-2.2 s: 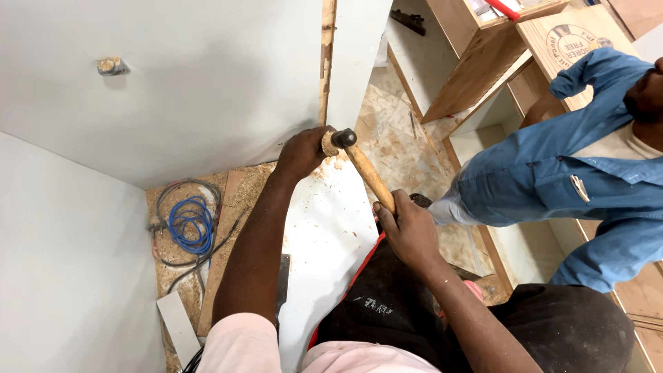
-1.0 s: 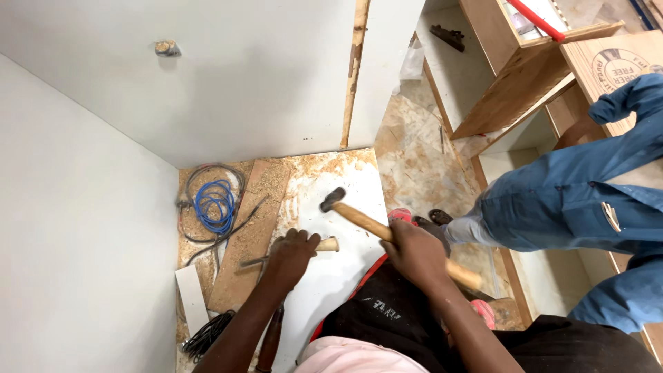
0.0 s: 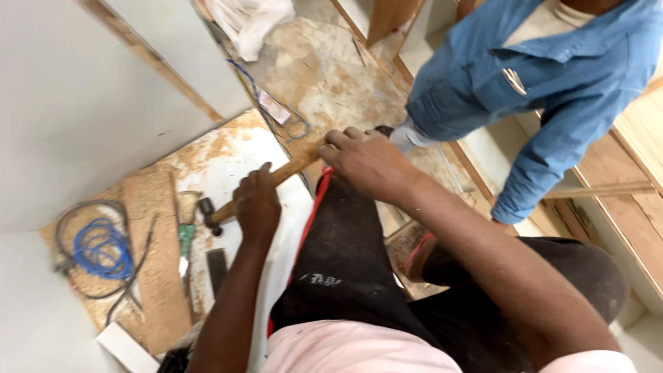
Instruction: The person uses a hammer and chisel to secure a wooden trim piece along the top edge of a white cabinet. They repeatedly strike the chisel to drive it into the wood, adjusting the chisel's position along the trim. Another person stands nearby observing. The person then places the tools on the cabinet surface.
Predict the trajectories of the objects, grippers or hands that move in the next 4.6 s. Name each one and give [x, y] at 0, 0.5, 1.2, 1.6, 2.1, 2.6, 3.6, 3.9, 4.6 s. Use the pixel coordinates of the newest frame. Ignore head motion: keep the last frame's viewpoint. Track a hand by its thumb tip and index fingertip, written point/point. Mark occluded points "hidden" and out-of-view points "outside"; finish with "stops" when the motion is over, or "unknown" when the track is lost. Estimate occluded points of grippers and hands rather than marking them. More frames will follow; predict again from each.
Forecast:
ball-peen hammer with wooden handle: [267, 182] [241, 190] [265, 196] stops
left hand: [270, 183]/[269, 167] [289, 180]/[282, 158] [315, 209]/[303, 194] [316, 216]/[303, 200] [324, 224]/[311, 208] [323, 230]/[312, 214] [335, 273]/[317, 252] [342, 258]/[318, 231] [320, 238]/[301, 210]
right hand: [337, 170]/[325, 154] [454, 162]/[444, 137] [365, 123]/[356, 112] [321, 150]/[301, 140] [289, 183]/[267, 179] [285, 193]/[271, 189] [286, 189]/[259, 190] [292, 170]/[259, 175] [283, 181]/[266, 177]

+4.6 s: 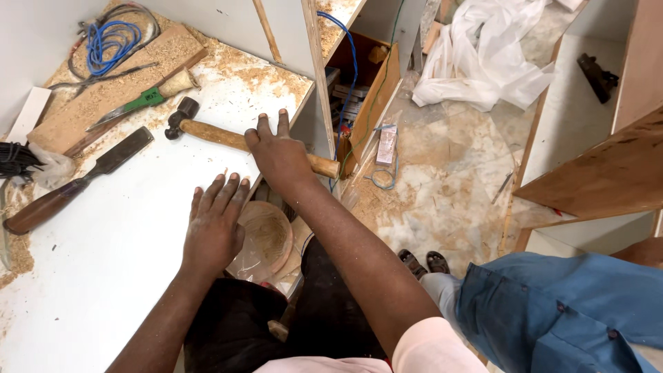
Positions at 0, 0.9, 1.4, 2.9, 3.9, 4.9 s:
ball-peen hammer with wooden handle: [247, 143] [247, 143] [247, 143] [217, 163] [225, 149] [203, 112]
left hand: [233, 225]/[244, 182] [233, 226]/[244, 182] [222, 229]/[241, 191] [240, 224]/[236, 190] [222, 195]/[183, 166] [57, 186]/[24, 162]
right hand: [267, 148]/[258, 128] [274, 146]/[254, 128] [273, 159]/[243, 137] [248, 155]/[228, 146] [240, 172]/[225, 137] [227, 122]/[210, 106]

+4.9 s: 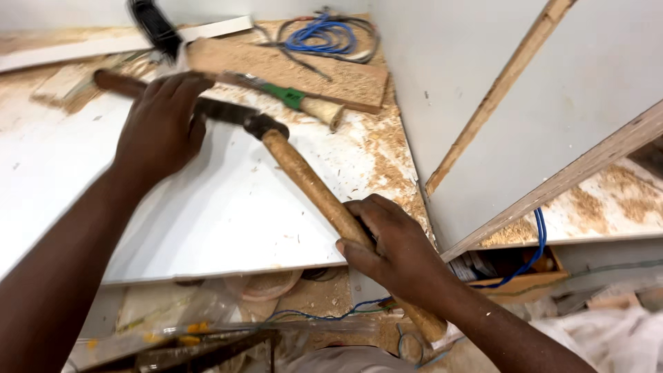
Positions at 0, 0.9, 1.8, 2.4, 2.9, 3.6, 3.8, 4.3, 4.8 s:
ball-peen hammer with wooden handle: [337, 214] [461, 362] [487, 325] [470, 318] [409, 338] outside outside outside outside
left hand: [196, 121]/[205, 89] [335, 289]/[313, 259] [318, 279]/[295, 271] [299, 283]/[285, 270] outside outside outside outside outside
right hand: [341, 248]/[347, 214] outside [506, 363]/[489, 364] [483, 357]/[469, 351] outside/[443, 359] outside outside outside outside

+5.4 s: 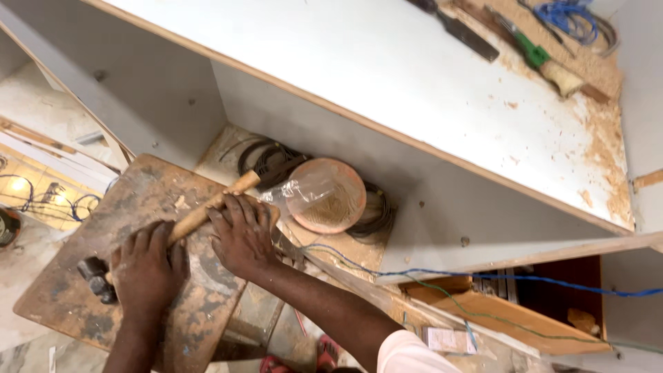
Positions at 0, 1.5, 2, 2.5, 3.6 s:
ball-peen hammer with wooden handle: [171, 234] hidden hidden hidden outside
pink pencil: [299, 321] [299, 321] [345, 355] [339, 348] outside
right hand: [212, 242]/[214, 210] [355, 371]/[353, 367] [347, 369]/[348, 365] [353, 356]/[354, 339] outside

